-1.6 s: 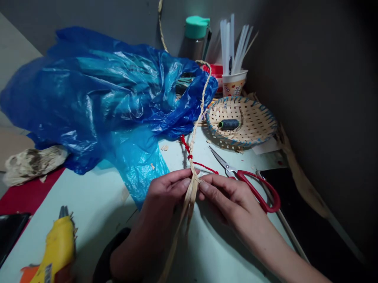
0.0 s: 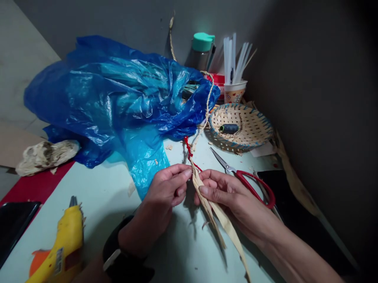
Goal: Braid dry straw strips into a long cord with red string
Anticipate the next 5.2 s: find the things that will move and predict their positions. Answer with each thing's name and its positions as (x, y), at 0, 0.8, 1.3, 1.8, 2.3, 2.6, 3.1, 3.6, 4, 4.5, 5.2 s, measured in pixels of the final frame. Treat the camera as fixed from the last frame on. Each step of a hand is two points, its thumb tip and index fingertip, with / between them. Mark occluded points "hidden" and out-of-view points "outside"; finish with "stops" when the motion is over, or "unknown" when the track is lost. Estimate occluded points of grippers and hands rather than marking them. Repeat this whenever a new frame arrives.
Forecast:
braided straw cord: (197, 137) (200, 136) (198, 137) (199, 138) (200, 135) (201, 133) (201, 130) (201, 128) (201, 129) (205, 126) (205, 132)
left hand: (196, 169)/(193, 173) (201, 178)/(197, 178) (193, 180)/(191, 184) (188, 178)/(183, 187) (193, 196)/(195, 202) (195, 184)/(196, 183) (192, 183)/(187, 193) (194, 188)/(194, 192) (195, 191)/(198, 186) (186, 192)/(187, 199) (198, 190)/(198, 193)
right hand: (201, 186)/(199, 187) (197, 186)/(203, 192) (199, 175)/(199, 187) (193, 176)/(195, 189) (193, 184)/(193, 194) (191, 189)/(189, 197) (196, 191)/(203, 205) (196, 216)/(187, 205) (195, 185)/(192, 191) (197, 188)/(196, 193) (194, 190)/(194, 195)

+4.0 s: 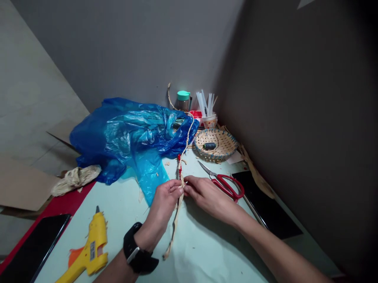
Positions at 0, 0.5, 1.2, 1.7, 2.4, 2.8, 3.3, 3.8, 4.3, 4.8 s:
braided straw cord: (186, 147) (188, 145) (188, 148) (189, 146) (187, 149) (187, 148) (188, 150) (189, 151) (189, 155) (187, 155)
dry straw strip with frayed end: (258, 177) (258, 177) (258, 177) (258, 177) (246, 149) (224, 198) (202, 208) (200, 210) (199, 212) (215, 209)
long dry straw strip: hidden hidden hidden hidden hidden (230, 202) (213, 212) (212, 199) (234, 183) (255, 169)
left hand: (187, 187)/(189, 186) (181, 189)/(183, 195) (188, 185)/(189, 188) (190, 188)/(188, 188) (188, 187)/(187, 184) (186, 187)/(181, 175) (191, 188)/(193, 191) (192, 188)/(190, 191) (193, 190)/(191, 193) (187, 186)/(192, 182)
right hand: (186, 183)/(185, 190) (189, 187)/(188, 192) (185, 185)/(186, 190) (189, 191)/(193, 194) (255, 158)/(250, 159) (207, 180)/(209, 180) (189, 194)/(196, 193) (197, 178)/(198, 186) (221, 163)/(216, 157) (194, 176)/(193, 184)

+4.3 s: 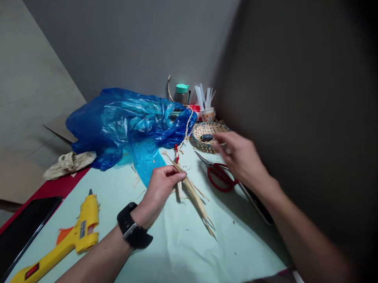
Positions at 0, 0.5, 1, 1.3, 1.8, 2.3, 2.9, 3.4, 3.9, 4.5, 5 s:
dry straw strip with frayed end: (194, 195) (207, 190) (219, 214) (212, 214) (212, 217) (202, 219) (206, 227) (208, 223) (222, 228) (216, 224) (215, 228)
long dry straw strip: (232, 169) (254, 156) stops
left hand: (189, 174)/(187, 177) (183, 170)/(187, 167) (182, 171)/(181, 173) (183, 171)/(182, 172) (184, 174)/(182, 174) (184, 173)/(181, 174) (183, 175)/(183, 175) (186, 176)/(185, 172) (182, 180)/(183, 175) (186, 196)/(193, 191) (186, 172)/(186, 177)
right hand: (217, 147)/(212, 142) (190, 159)/(188, 167) (191, 176)/(193, 182) (189, 180)/(191, 188) (188, 184)/(191, 193) (190, 175)/(193, 177) (185, 183)/(186, 193) (183, 174)/(182, 175) (183, 177)/(183, 188) (182, 174)/(180, 184) (181, 174)/(188, 184)

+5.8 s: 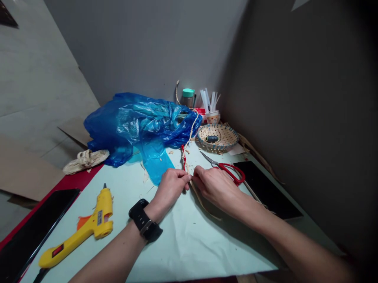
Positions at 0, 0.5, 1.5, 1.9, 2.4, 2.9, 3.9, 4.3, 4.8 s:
red string: (184, 159) (184, 159) (184, 159) (184, 159) (184, 159) (186, 161) (176, 156) (180, 159) (180, 159)
dry straw strip with frayed end: (242, 209) (241, 196) (178, 228) (176, 228) (172, 224) (168, 220) (169, 227) (169, 223) (160, 223)
left hand: (190, 176)/(189, 189) (188, 182)/(190, 186) (190, 179)/(190, 175) (187, 178)/(188, 187) (198, 185)/(198, 192) (181, 166)/(190, 163) (171, 158)/(172, 156) (172, 162)/(175, 148) (193, 175)/(196, 179)
right hand: (198, 179)/(199, 180) (190, 182)/(193, 189) (190, 176)/(195, 188) (190, 177)/(192, 190) (191, 179)/(196, 187) (195, 173)/(197, 184) (192, 176)/(195, 186) (191, 176)/(195, 188) (189, 178)/(189, 189)

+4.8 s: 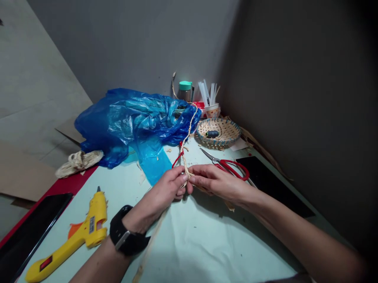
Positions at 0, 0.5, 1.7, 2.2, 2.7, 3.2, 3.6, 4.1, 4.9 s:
dry straw strip with frayed end: (156, 230) (161, 225) hidden hidden (171, 203) (170, 217) (170, 218) (166, 212) (187, 212)
left hand: (192, 175)/(195, 179) (190, 174)/(191, 169) (194, 168)/(189, 180) (187, 169)/(189, 174) (184, 162)/(181, 164) (189, 171)/(186, 175) (191, 170)/(186, 175) (173, 161)/(174, 165) (198, 160)/(204, 153)
right hand: (187, 179)/(187, 191) (189, 173)/(185, 174) (190, 164)/(189, 171) (192, 163)/(192, 169) (188, 168)/(189, 172) (188, 172)/(189, 180) (188, 176)/(190, 182) (190, 176)/(194, 183) (191, 175)/(191, 181)

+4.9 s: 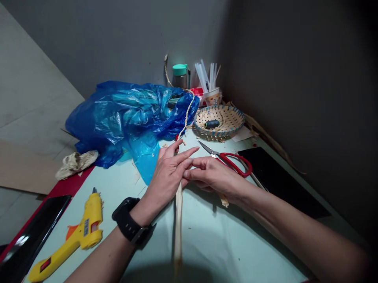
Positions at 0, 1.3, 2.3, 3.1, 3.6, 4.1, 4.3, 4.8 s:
dry straw strip with frayed end: (178, 216) (182, 211) (174, 211) (180, 220) (180, 240) (171, 214) (157, 214) (148, 235)
left hand: (191, 157)/(199, 148) (182, 172)/(181, 173) (177, 171)/(180, 177) (178, 177)/(182, 184) (186, 184)/(191, 187) (181, 170)/(184, 172) (187, 172)/(188, 172) (184, 178)/(185, 184)
right hand: (183, 175)/(183, 181) (179, 175)/(181, 186) (179, 174)/(188, 187) (181, 174)/(183, 183) (184, 176)/(186, 178) (182, 172)/(183, 176) (182, 170)/(183, 175) (187, 176)/(187, 177)

